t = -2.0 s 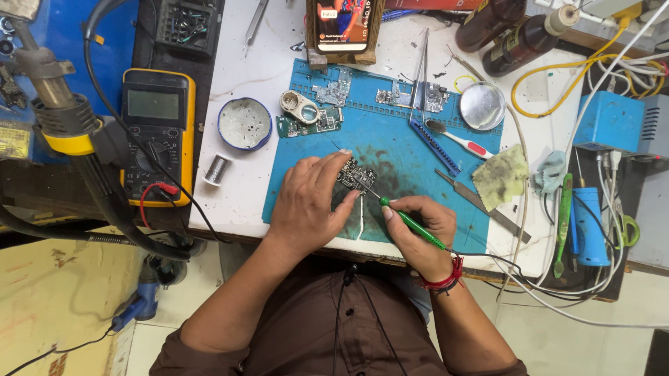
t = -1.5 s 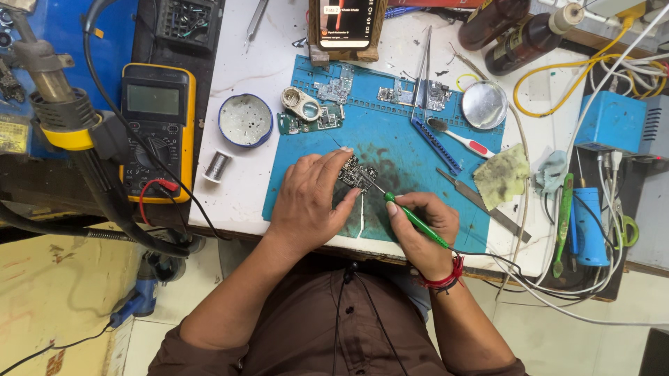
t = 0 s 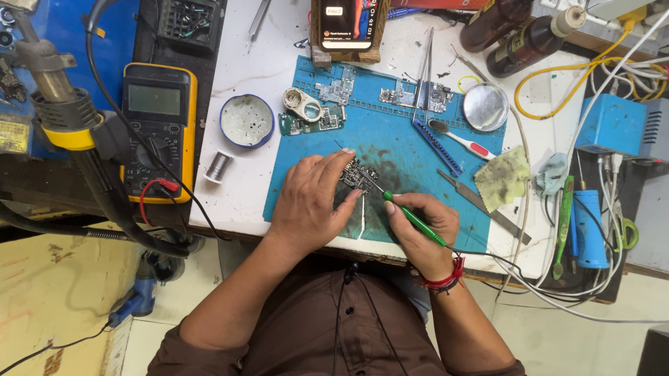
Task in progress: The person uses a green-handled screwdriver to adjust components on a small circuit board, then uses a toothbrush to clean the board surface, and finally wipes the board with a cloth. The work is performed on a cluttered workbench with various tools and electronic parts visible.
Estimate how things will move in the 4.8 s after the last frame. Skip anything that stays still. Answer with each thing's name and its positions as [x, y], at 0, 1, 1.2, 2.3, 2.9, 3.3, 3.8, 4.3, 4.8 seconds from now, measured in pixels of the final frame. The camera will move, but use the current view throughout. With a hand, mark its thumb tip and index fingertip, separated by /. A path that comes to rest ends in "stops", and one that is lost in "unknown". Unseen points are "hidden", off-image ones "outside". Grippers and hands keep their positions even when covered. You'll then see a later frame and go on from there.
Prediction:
small black circuit board: [358, 174] [360, 177] [360, 177] [377, 162] [368, 172] stops
green-handled screwdriver-like tool with cord: [403, 210] [420, 208] [421, 207] [424, 208] [412, 212] [406, 213] stops
left hand: [357, 194]/[348, 151] [347, 190]/[351, 149] [346, 191]/[350, 143] [370, 190]/[358, 143] [360, 199]/[349, 160] stops
right hand: [393, 205]/[395, 197] [412, 196]/[416, 194] [414, 196]/[419, 194] [414, 200]/[421, 197] [400, 206]/[407, 201] [394, 205]/[400, 202] stops

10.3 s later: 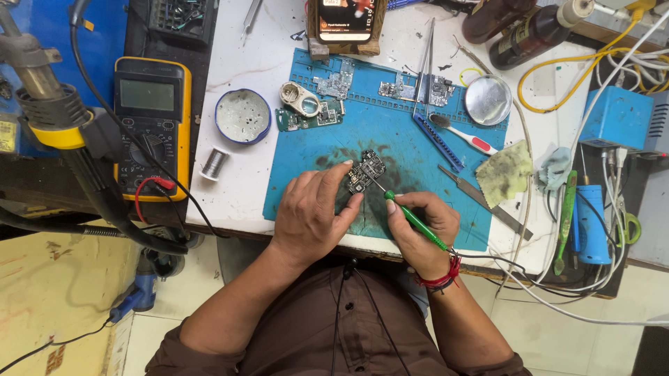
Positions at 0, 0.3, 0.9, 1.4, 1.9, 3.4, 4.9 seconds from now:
right hand: [393, 203]/[398, 199] [392, 204]/[396, 200] [393, 204]/[399, 198] [394, 203]/[399, 198] [395, 203]/[399, 199] [402, 198]/[408, 195] [404, 197]/[411, 195]

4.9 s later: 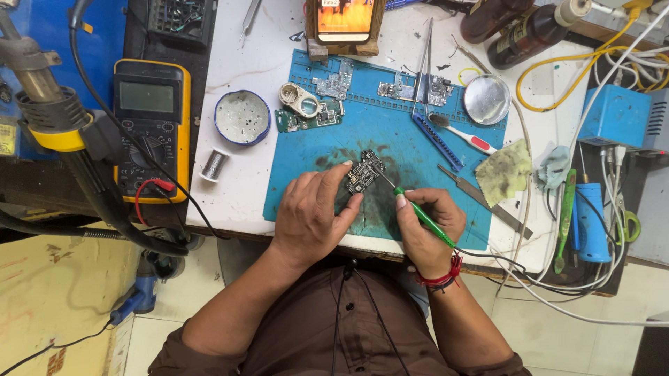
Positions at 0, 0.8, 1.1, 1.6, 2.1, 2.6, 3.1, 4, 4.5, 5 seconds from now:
left hand: [357, 198]/[345, 162] [348, 190]/[352, 143] [349, 188]/[352, 166] stops

